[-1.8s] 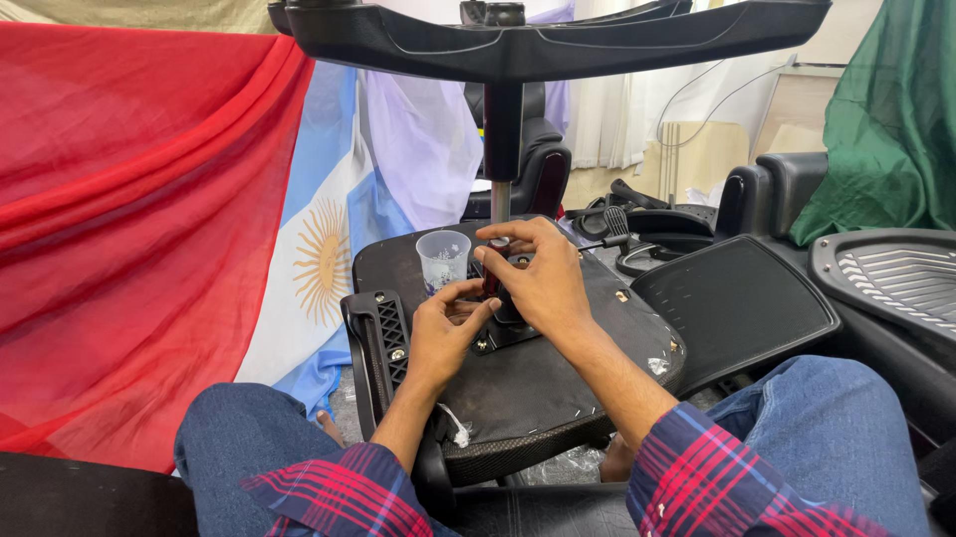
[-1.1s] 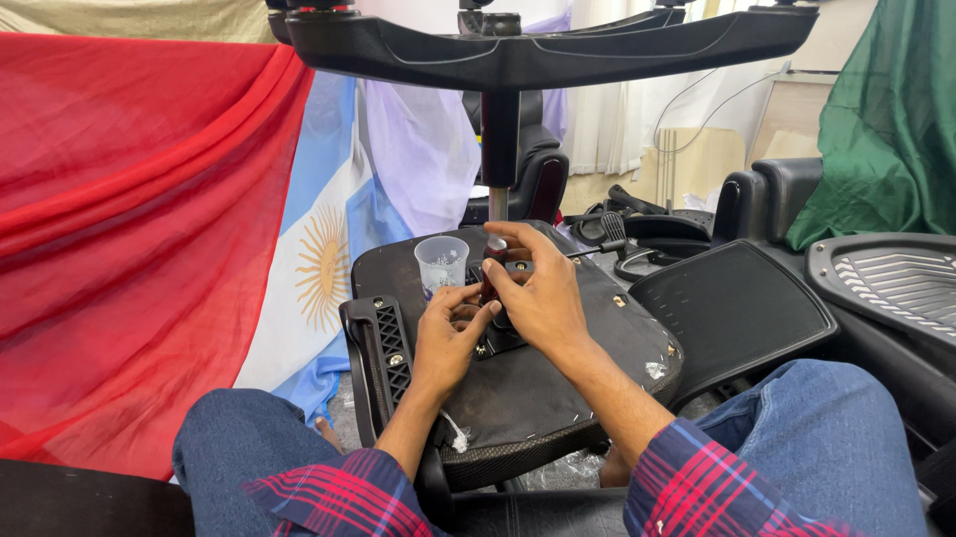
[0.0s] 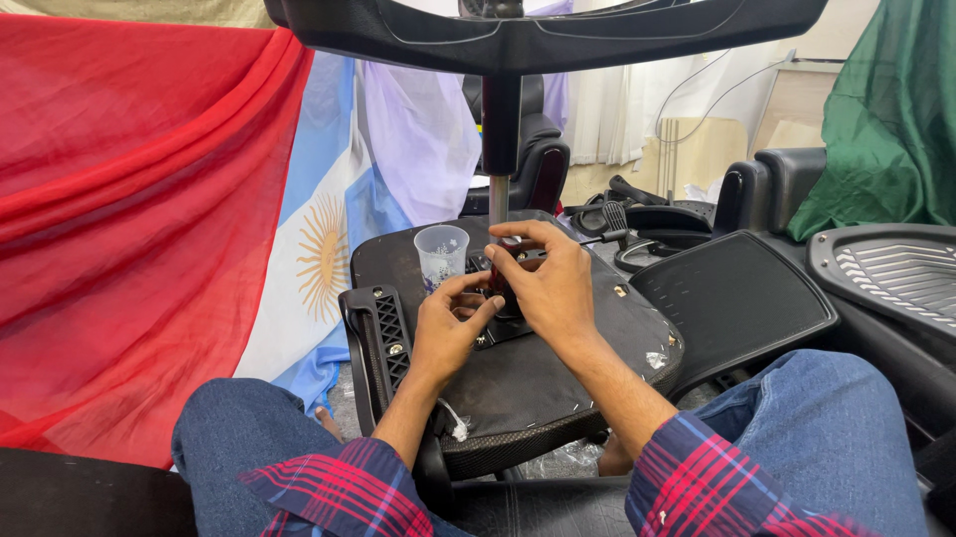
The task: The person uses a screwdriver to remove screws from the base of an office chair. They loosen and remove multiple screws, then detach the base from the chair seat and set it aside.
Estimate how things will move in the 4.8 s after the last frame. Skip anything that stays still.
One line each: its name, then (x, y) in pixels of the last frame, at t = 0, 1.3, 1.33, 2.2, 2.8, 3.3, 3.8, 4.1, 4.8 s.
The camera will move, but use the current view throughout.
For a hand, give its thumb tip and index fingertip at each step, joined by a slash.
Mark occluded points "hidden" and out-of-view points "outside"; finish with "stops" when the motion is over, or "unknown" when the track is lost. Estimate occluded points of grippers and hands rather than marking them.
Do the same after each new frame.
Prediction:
red and black screwdriver: (500, 276) (487, 274) (488, 273) (479, 272) (487, 271) stops
right hand: (493, 252)/(498, 233) (484, 251)/(485, 224) (484, 251)/(487, 224) (471, 256)/(479, 230) (484, 243)/(485, 216) (479, 244)/(482, 223) (486, 250)/(483, 223) (489, 247)/(492, 225) (489, 247)/(494, 223)

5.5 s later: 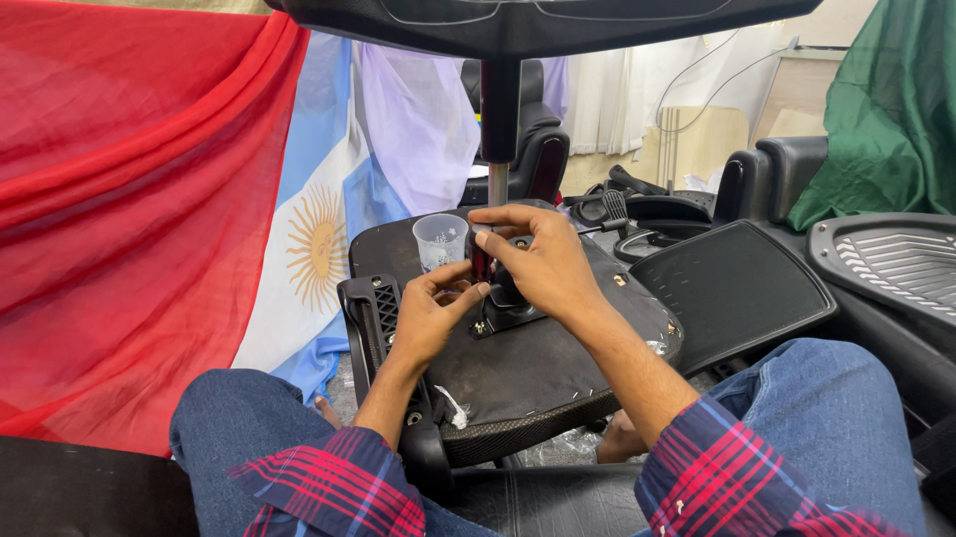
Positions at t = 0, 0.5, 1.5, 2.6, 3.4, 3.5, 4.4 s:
red and black screwdriver: (480, 264) (482, 266) (488, 264) (478, 265) (478, 284) (486, 275) (571, 268)
left hand: (487, 289)/(480, 263) (487, 289)/(476, 263) (491, 285)/(486, 255) (492, 286)/(487, 259) (483, 339)/(479, 329) (486, 333)/(481, 322) (404, 242)/(396, 224)
right hand: (478, 235)/(471, 214) (484, 238)/(481, 218) (490, 234)/(492, 188) (483, 242)/(472, 214) (461, 272)/(460, 234) (477, 258)/(476, 223) (615, 261)/(609, 269)

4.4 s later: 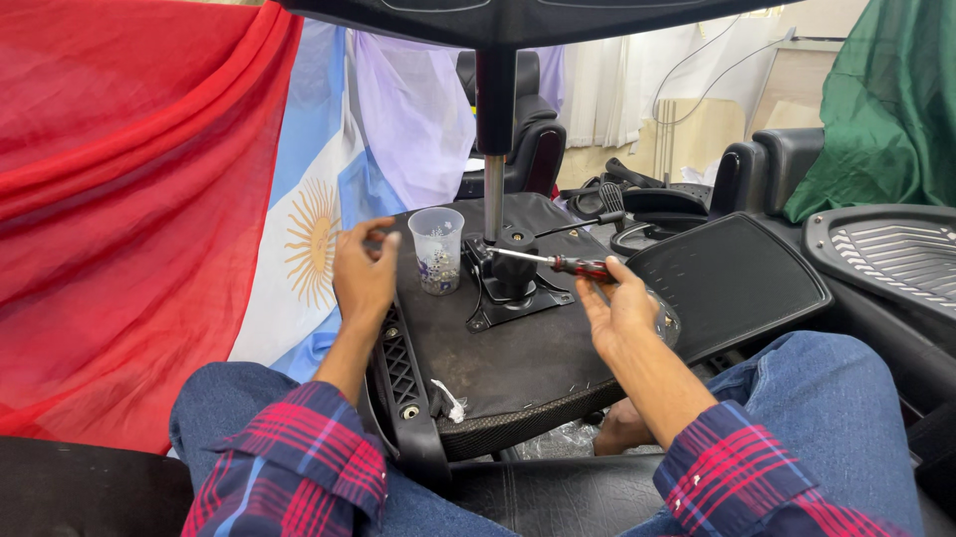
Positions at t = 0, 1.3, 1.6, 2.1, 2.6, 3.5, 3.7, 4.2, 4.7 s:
red and black screwdriver: (568, 265) (539, 272) (543, 274) (543, 269) (548, 265) (524, 274) (505, 277) (496, 280) (471, 283)
left hand: (397, 239)/(389, 221) (385, 333)/(370, 281) (385, 357)/(380, 286) (396, 361)/(378, 280) (445, 372)/(395, 292) (472, 352)/(431, 316) (472, 355)/(435, 322) stops
right hand: (612, 258)/(607, 266) (582, 264)/(593, 264) (584, 265)/(596, 265) (585, 252)/(591, 254) (592, 245)/(600, 245) (548, 241)/(563, 232) (525, 245)/(542, 231) (509, 251)/(526, 231) (463, 254)/(478, 242)

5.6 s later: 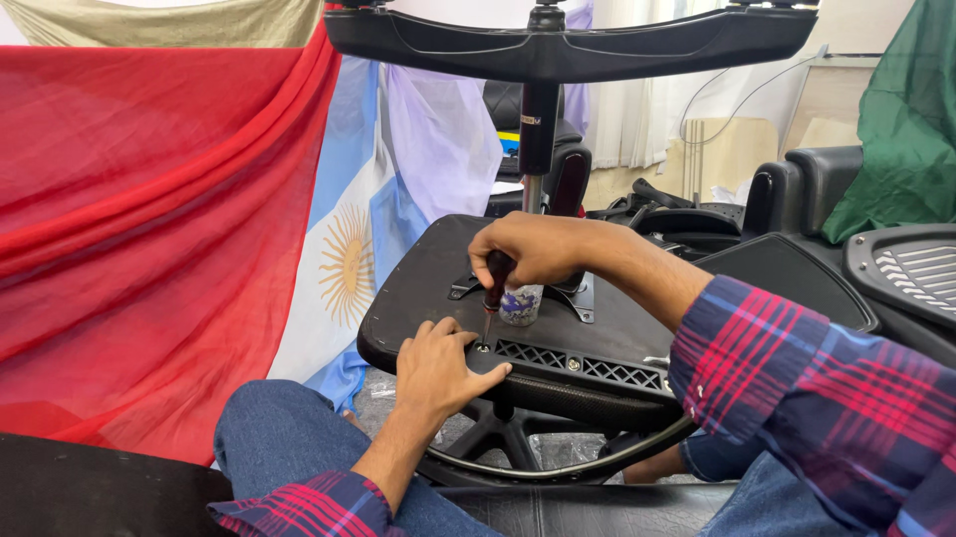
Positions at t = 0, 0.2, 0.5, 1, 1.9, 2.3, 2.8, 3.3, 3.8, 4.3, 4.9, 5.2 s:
red and black screwdriver: (494, 292) (495, 290) (492, 291) (493, 293) (481, 281) (469, 282) (477, 277) (483, 277) (482, 274) (471, 271) (479, 279) (485, 283)
left hand: (506, 371)/(472, 339) (505, 372)/(472, 340) (506, 374)/(473, 341) (505, 372)/(475, 338) (483, 317)/(488, 319) (480, 320)/(487, 311) (481, 320)/(489, 311) (484, 319)/(492, 311) (481, 314)/(487, 304) (476, 311)/(482, 301) (481, 316)/(478, 304) (487, 325)/(483, 315)
right hand: (510, 293)/(492, 284) (507, 296)/(490, 272) (498, 293)/(488, 284) (490, 290)/(485, 276) (640, 273)/(656, 266) (655, 336)/(660, 353) (648, 341)/(647, 374) (649, 338)/(649, 361) (640, 324)/(639, 341) (606, 288)/(636, 260) (465, 256)/(481, 249) (500, 272)/(478, 278)

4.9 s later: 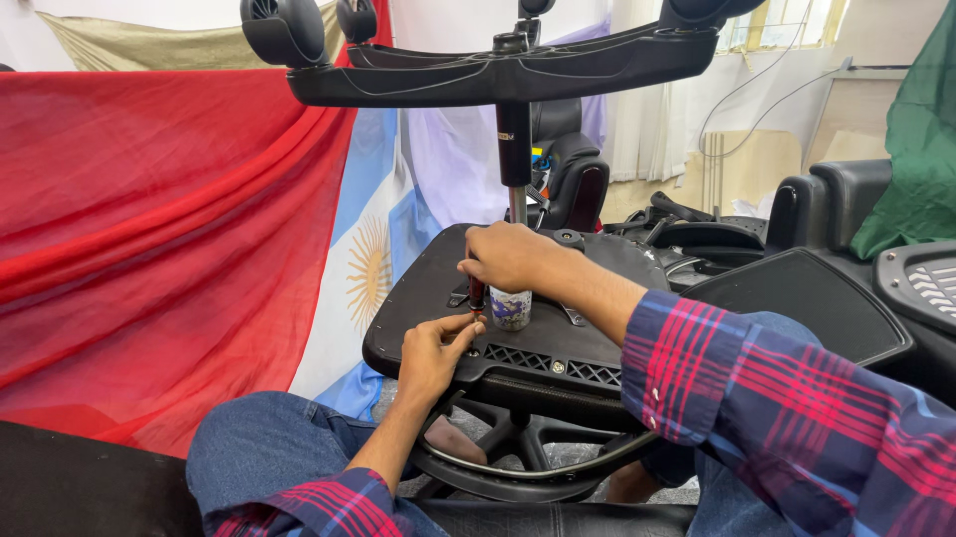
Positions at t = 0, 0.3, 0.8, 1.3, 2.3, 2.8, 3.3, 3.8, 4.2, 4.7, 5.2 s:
red and black screwdriver: (476, 292) (482, 296) (483, 298) (482, 299) (498, 298) (578, 293) (645, 328) (625, 323) (593, 318) (598, 318) (610, 319)
left hand: (478, 328)/(477, 316) (484, 337)/(482, 326) (481, 402)/(472, 340) (481, 385)/(470, 339) (490, 390)/(476, 343) (498, 395)/(484, 345) (545, 389)/(541, 349) (547, 389)/(543, 352) (550, 390)/(545, 355) (551, 393)/(546, 353) (564, 394)/(572, 359)
right hand: (461, 270)/(477, 262) (493, 285)/(473, 292) (488, 305)/(480, 299) (484, 301)/(481, 293) (500, 298)/(497, 287) (594, 284)/(596, 276) (653, 326)/(668, 317) (639, 329)/(635, 314) (586, 318)/(581, 301) (588, 314)/(599, 300) (618, 318)/(620, 307)

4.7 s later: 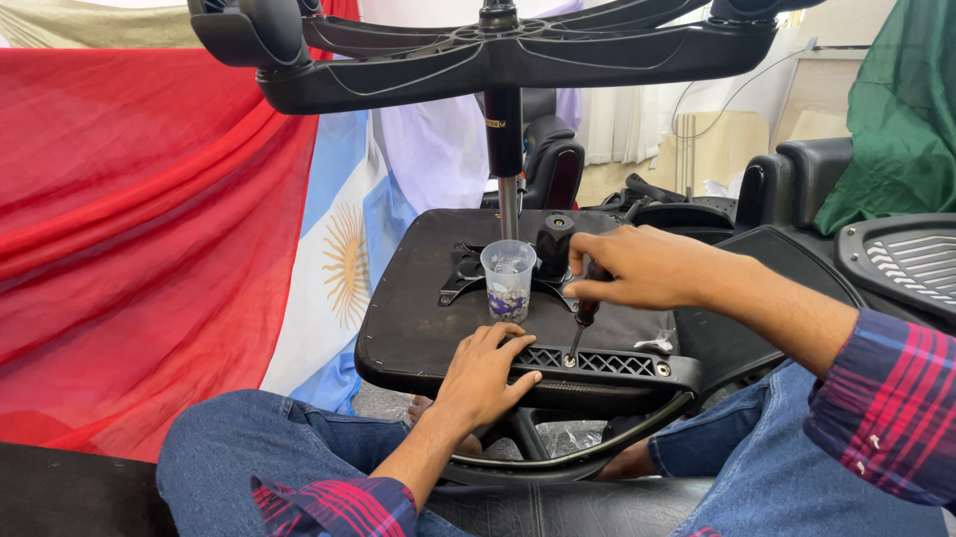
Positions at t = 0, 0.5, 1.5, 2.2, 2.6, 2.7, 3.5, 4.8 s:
red and black screwdriver: (587, 303) (599, 304) (690, 318) (689, 308) (670, 295) (665, 287) (606, 290) (628, 271)
black office chair with wheeled base: (514, 285) (514, 285) (512, 281) (512, 276) (505, 272) (502, 270) (501, 266) (495, 266)
left hand: (537, 378)/(532, 337) (551, 379)/(558, 343) (549, 367)/(556, 334) (555, 355)/(557, 325) (550, 339)/(552, 312) (548, 334)/(549, 306) (550, 328)/(546, 300) (556, 323)/(550, 295)
right hand: (577, 299)/(588, 285) (606, 303)/(609, 291) (650, 327)/(649, 340) (646, 314)/(645, 326) (635, 301)/(633, 311) (639, 296)/(638, 311) (627, 291)/(621, 298) (630, 268)/(640, 265)

